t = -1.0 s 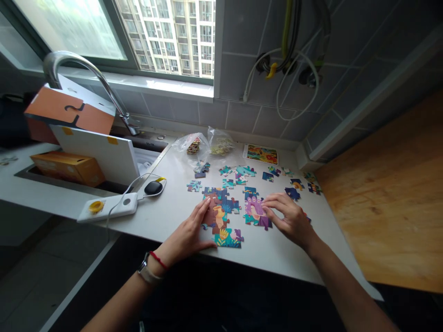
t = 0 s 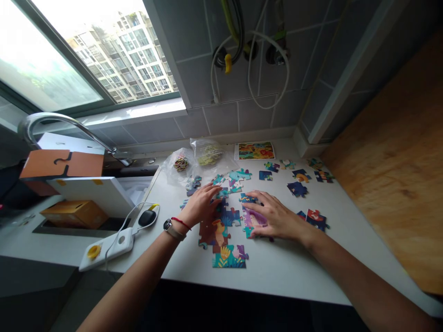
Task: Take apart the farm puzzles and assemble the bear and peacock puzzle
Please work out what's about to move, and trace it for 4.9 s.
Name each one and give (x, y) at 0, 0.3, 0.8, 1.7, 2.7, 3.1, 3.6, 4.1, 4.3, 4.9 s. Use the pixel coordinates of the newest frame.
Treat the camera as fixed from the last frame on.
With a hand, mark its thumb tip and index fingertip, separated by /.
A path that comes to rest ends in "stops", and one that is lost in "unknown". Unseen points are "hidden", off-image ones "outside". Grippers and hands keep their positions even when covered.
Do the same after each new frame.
dark blue puzzle piece with yellow stripe: (197, 181) (197, 181) (197, 181) (197, 181) (197, 181) (196, 180) (196, 180) (198, 182) (197, 183) (221, 195)
left hand: (219, 199)/(223, 190) (221, 194)/(225, 188) (219, 195)/(221, 187) (202, 185)/(205, 175) (216, 193)/(216, 188) (208, 188)/(213, 186) (198, 184)/(195, 173) (196, 185)/(200, 177) (197, 186)/(201, 180) (221, 204)/(228, 199)
right hand: (250, 232)/(242, 205) (252, 230)/(243, 208) (251, 221)/(246, 215) (251, 214)/(244, 206) (252, 216)/(245, 207) (259, 209)/(253, 196) (256, 204)/(253, 195) (254, 206)/(250, 198) (251, 211)/(246, 203) (252, 213)/(246, 201)

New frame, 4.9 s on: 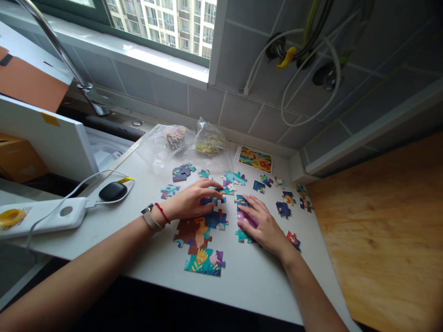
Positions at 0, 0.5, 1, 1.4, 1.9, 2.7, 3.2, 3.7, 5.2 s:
dark blue puzzle piece with yellow stripe: (215, 193) (230, 196) (228, 200) (228, 200) (229, 200) (232, 199) (235, 201) (238, 204) (238, 204)
dark blue corner puzzle piece: (259, 186) (259, 186) (259, 186) (259, 186) (259, 186) (259, 186) (259, 186) (260, 186) (263, 207)
left hand: (214, 203)/(223, 201) (226, 209)/(234, 210) (226, 209)/(234, 197) (228, 206)/(235, 200) (230, 206)/(237, 198) (230, 209)/(237, 206) (233, 221)/(242, 208) (224, 203)/(228, 198) (227, 220)/(234, 210)
right hand: (240, 221)/(237, 207) (239, 228)/(236, 208) (239, 226)/(236, 208) (238, 226)/(236, 209) (239, 224)/(236, 209) (240, 221)/(236, 209) (259, 203)/(251, 197) (264, 193)/(258, 184) (261, 210)/(258, 202)

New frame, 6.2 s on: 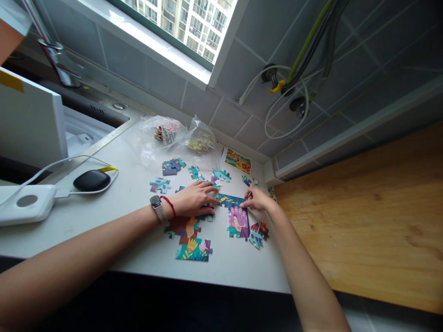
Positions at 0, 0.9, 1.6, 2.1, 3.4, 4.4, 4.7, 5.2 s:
navy puzzle piece with orange curl: hidden hidden (264, 194) (219, 198) (197, 187) stops
left hand: (214, 212)/(219, 205) (215, 210)/(216, 205) (194, 172)/(208, 169) (201, 167)/(205, 168) (198, 178)/(206, 173) (200, 171)/(203, 171) (190, 152)/(192, 154) (195, 172)/(197, 164)
right hand: (238, 207)/(245, 199) (257, 197)/(261, 206) (256, 192)/(264, 189) (222, 192)/(221, 189) (202, 182)/(200, 181) (208, 185)/(197, 182) (211, 179)/(203, 174) (210, 178)/(205, 171)

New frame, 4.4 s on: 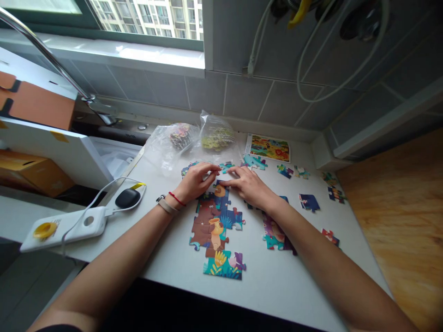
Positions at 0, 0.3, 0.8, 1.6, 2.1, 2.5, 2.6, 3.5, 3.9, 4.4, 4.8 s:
teal puzzle piece with white flower: hidden (227, 166) (227, 166) (227, 173) (229, 182) (244, 184) (245, 202) (283, 241) (279, 239) (261, 197) (251, 175)
left hand: (216, 173)/(221, 172) (200, 154)/(206, 155) (215, 174)/(215, 164) (223, 185)/(229, 163) (227, 191)/(236, 166) (225, 192)/(238, 167) (221, 189)/(239, 175) (189, 167)/(195, 155) (180, 248)/(193, 248) (220, 237)/(230, 234) (233, 175)/(242, 169)
right hand: (232, 185)/(220, 184) (234, 178)/(224, 174) (234, 177)/(227, 170) (233, 172)/(228, 164) (230, 180)/(233, 179) (245, 183)/(243, 172) (249, 197)/(244, 188) (296, 242)/(294, 234) (290, 240)/(287, 229) (265, 193)/(262, 187) (253, 174)/(253, 173)

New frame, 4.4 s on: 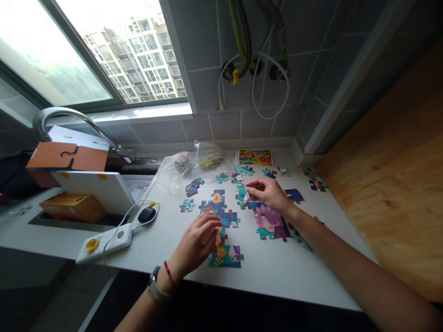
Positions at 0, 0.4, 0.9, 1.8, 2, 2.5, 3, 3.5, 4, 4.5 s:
teal puzzle piece with white flower: (243, 195) (238, 180) (234, 181) stops
teal leafy puzzle piece: (237, 178) hidden hidden (229, 177) (230, 174) (229, 171) stops
left hand: (216, 230)/(224, 227) (226, 184)/(233, 178) (232, 190)/(236, 181) (224, 179)/(226, 174) (223, 174)/(228, 170) stops
right hand: (243, 190)/(245, 187) (239, 180)/(239, 179) (240, 177)/(236, 175) (243, 180)/(238, 178) (243, 179)/(238, 177) (243, 179)/(238, 178) (242, 179)/(241, 170) (242, 179)/(237, 174) stops

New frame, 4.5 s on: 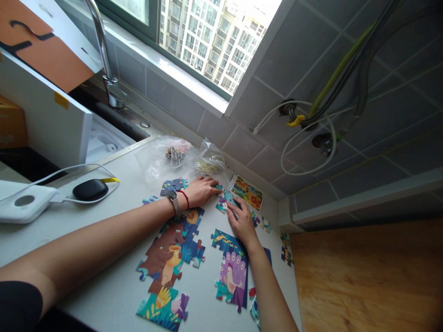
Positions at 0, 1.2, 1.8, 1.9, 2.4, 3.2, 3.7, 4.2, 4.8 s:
teal puzzle piece with white flower: (222, 205) (224, 210) (226, 219) stops
turquoise animal puzzle section: (229, 197) (229, 201) (235, 209) (235, 209) (235, 209) (235, 209) (235, 209) (233, 210) (231, 209)
teal leafy puzzle piece: (218, 188) (218, 194) (220, 203) (220, 204) (220, 204) (220, 208) (220, 208) (220, 206) (220, 202)
purple and green puzzle piece: (255, 219) hidden (249, 211) (248, 211) (248, 212) (247, 214) (246, 214) (243, 214) (240, 215)
left hand: (214, 192)/(223, 192) (216, 200)/(220, 199) (218, 208)/(222, 205) (218, 208)/(222, 206) (219, 209)/(222, 207) (222, 219)/(222, 206) (222, 219)/(222, 205) (222, 219)/(223, 202) (212, 199)/(222, 189)
right hand: (229, 209)/(225, 202) (231, 211)/(229, 204) (236, 213)/(242, 202) (235, 214)/(243, 203) (235, 216)/(241, 210) (233, 217)/(240, 211) (235, 218)/(241, 207) (229, 217)/(235, 206) (230, 217)/(235, 208)

